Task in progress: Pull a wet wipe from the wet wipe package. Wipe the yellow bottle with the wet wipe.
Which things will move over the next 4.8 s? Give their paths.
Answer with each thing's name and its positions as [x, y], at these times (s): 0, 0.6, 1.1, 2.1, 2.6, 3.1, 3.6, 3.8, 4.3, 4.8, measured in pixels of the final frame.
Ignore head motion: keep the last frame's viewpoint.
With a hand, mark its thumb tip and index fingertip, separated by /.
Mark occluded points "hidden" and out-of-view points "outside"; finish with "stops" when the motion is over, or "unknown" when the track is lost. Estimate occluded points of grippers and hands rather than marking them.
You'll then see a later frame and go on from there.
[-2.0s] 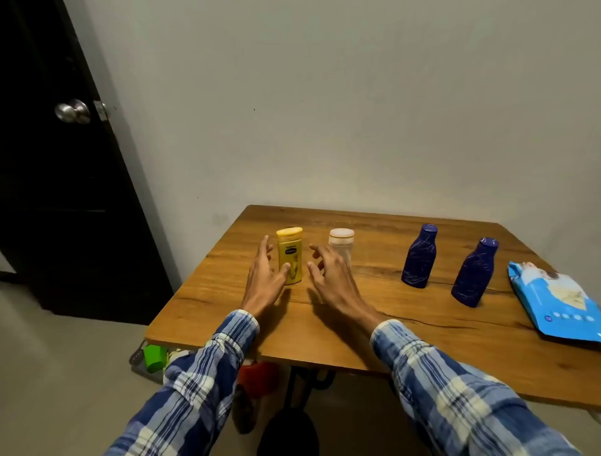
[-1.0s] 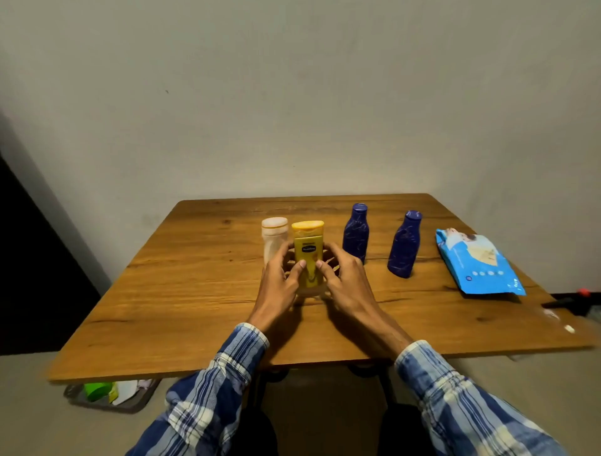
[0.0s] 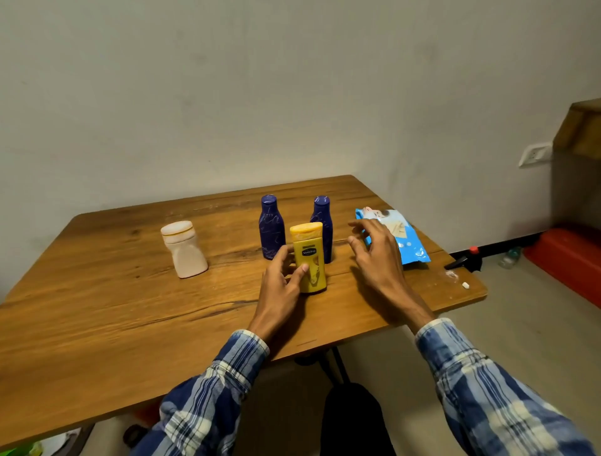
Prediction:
yellow Vaseline lotion bottle: [309, 258] [351, 247] [360, 242] [316, 256] [288, 266] [283, 268] [276, 230] [279, 265] [269, 262] [273, 223]
white wet wipe: [395, 226] [391, 218] [395, 210] [341, 232] [297, 228] [278, 245] [257, 247] [287, 233] [273, 250] [256, 242]
left hand: [304, 264]/[303, 245] [345, 253]/[345, 235] [353, 249]/[354, 228] [311, 262]/[309, 242] [288, 271]/[283, 251] [283, 271]/[279, 246] [279, 274]/[275, 250] [278, 269]/[273, 245] [268, 268]/[265, 242] [272, 269]/[272, 248]
right hand: [350, 236]/[351, 221] [389, 231]/[389, 213] [400, 209]/[406, 206] [360, 238]/[351, 217] [305, 251]/[302, 219] [289, 259]/[284, 236] [267, 277]/[258, 251] [294, 254]/[289, 228] [285, 272]/[274, 251] [263, 275]/[256, 245]

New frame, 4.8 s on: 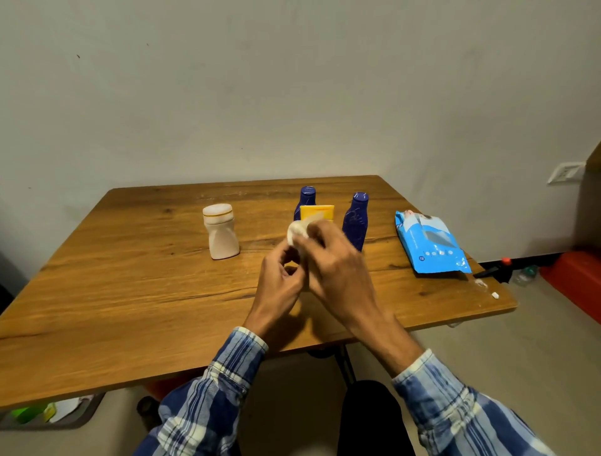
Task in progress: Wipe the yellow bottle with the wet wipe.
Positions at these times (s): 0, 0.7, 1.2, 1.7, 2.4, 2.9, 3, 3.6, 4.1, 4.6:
yellow Vaseline lotion bottle: [317, 214] [309, 243] [302, 238] [304, 237] [299, 232] [285, 223] [285, 229] [295, 225] [325, 279] [326, 286]
white wet wipe: [300, 230] [321, 230] [314, 253] [320, 225] [317, 231] [297, 249] [311, 238] [312, 242] [343, 218] [336, 212]
left hand: [311, 259]/[313, 239] [305, 252]/[299, 223] [296, 246]/[290, 218] [297, 244]/[291, 215] [293, 236]/[290, 215] [281, 231]/[276, 210] [280, 235]/[276, 213] [284, 238]/[273, 203] [312, 290]/[299, 236] [312, 300]/[294, 242]
right hand: [303, 264]/[300, 233] [324, 248]/[318, 227] [316, 275]/[309, 258] [326, 243]/[322, 218] [324, 255]/[315, 228] [307, 283]/[290, 264] [319, 267]/[305, 246] [323, 279]/[305, 247] [335, 269]/[328, 233] [342, 254]/[329, 217]

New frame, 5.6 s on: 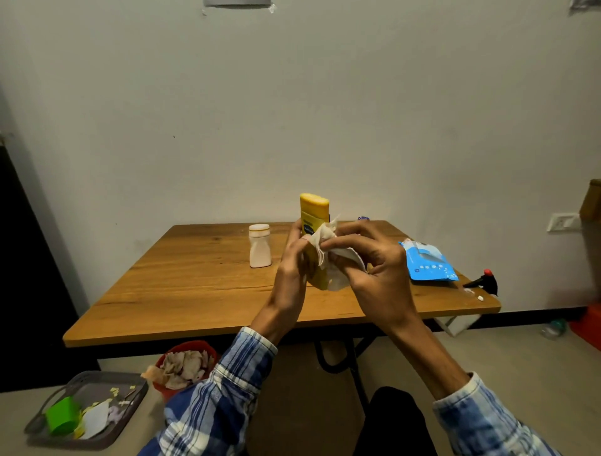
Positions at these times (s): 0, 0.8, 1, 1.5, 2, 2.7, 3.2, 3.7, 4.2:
yellow Vaseline lotion bottle: [315, 230] [319, 265] [318, 264] [316, 254] [311, 254] [319, 264] [318, 264] [317, 261] [304, 253]
white wet wipe: [329, 250] [342, 237] [329, 241] [337, 228] [326, 221] [335, 228] [324, 224] [329, 230] [301, 269]
left hand: [308, 233]/[316, 216] [328, 265]/[336, 242] [325, 257]/[328, 228] [322, 261]/[330, 229] [321, 260]/[324, 232] [325, 265]/[332, 234] [328, 256]/[330, 224] [302, 229]/[332, 229] [287, 232]/[322, 237]
right hand: [334, 256]/[324, 241] [343, 243]/[340, 218] [335, 255]/[331, 236] [356, 237]/[340, 221] [334, 242]/[321, 225] [336, 234]/[330, 225] [332, 241]/[325, 217] [333, 246]/[325, 224] [306, 284]/[296, 257]

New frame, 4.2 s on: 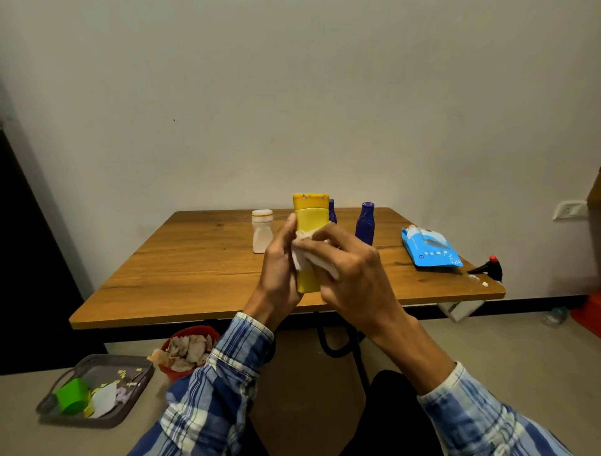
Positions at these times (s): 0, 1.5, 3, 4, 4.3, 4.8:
yellow Vaseline lotion bottle: [310, 237] [301, 226] [299, 231] [312, 240] [310, 227] [286, 227]
white wet wipe: [307, 252] [301, 258] [318, 251] [313, 211] [303, 218] [320, 241]
left hand: [292, 216]/[328, 220] [282, 204]/[319, 213] [295, 209]/[294, 206] [289, 221]/[317, 210] [261, 219]/[302, 201] [275, 212]/[306, 215]
right hand: [312, 268]/[301, 241] [310, 279]/[298, 271] [324, 264]/[313, 249] [313, 236]/[309, 216] [305, 240]/[302, 223] [316, 259]/[314, 250]

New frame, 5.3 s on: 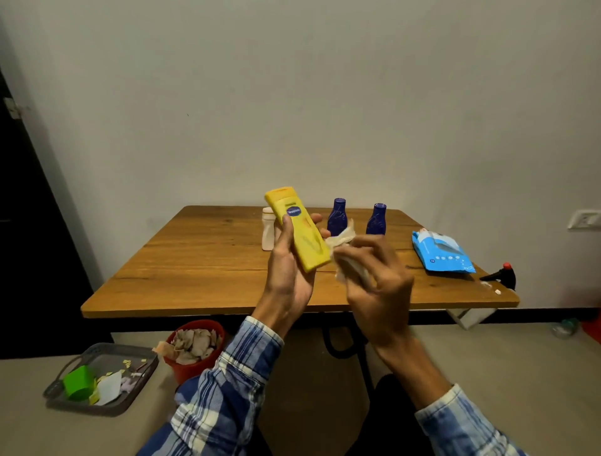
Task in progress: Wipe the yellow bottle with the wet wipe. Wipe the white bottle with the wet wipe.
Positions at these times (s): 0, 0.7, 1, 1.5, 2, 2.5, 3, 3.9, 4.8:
yellow Vaseline lotion bottle: [300, 229] [307, 235] [320, 245] [319, 250] [319, 233] [295, 226] [244, 217] [238, 228] [238, 229]
white wet wipe: [343, 245] [315, 269] [337, 237] [330, 251] [330, 210] [342, 219] [312, 233] [313, 241] [320, 237]
left hand: [287, 216]/[316, 216] [295, 211]/[319, 203] [303, 221]/[335, 219] [313, 233]/[323, 229] [330, 238]/[326, 215] [299, 227]/[294, 204] [247, 217]/[240, 201] [245, 236]/[231, 216] [290, 221]/[273, 192]
right hand: [340, 260]/[338, 247] [321, 294]/[310, 278] [336, 245]/[331, 224] [330, 276]/[322, 261] [337, 230]/[325, 211] [341, 209]/[335, 193] [312, 228]/[312, 210] [313, 238]/[312, 221] [319, 232]/[320, 216]

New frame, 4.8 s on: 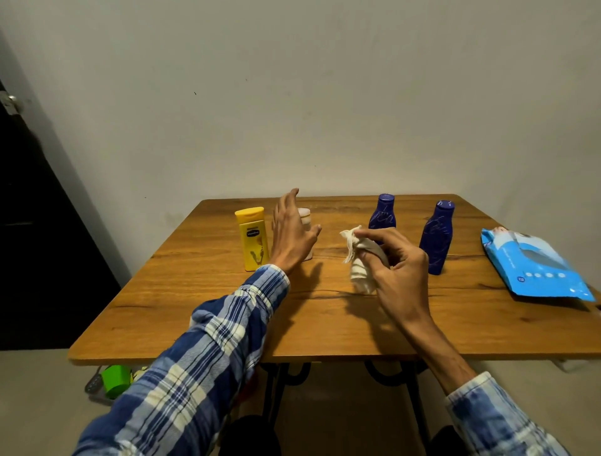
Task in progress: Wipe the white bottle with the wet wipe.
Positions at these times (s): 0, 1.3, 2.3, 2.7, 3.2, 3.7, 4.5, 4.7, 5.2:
white bottle with gold band: [305, 226] [461, 292] [476, 294] [472, 304] [469, 292] [456, 293] [408, 264] [427, 290] [409, 256]
white wet wipe: [362, 259] [526, 253] [477, 237] [537, 267] [555, 247] [483, 234] [444, 301] [477, 244] [442, 281]
left hand: [320, 226]/[297, 189] [465, 261]/[453, 216] [478, 311]/[496, 247] [495, 302]/[455, 206] [480, 302]/[446, 207] [471, 310]/[451, 221] [380, 249]/[427, 257] [395, 264]/[435, 278] [379, 240]/[424, 241]
right hand: [361, 251]/[361, 229] [533, 261]/[535, 215] [464, 307]/[466, 265] [531, 289]/[530, 241] [550, 257]/[558, 210] [482, 271]/[485, 229] [455, 329]/[439, 302] [484, 277]/[472, 248] [452, 313]/[432, 277]

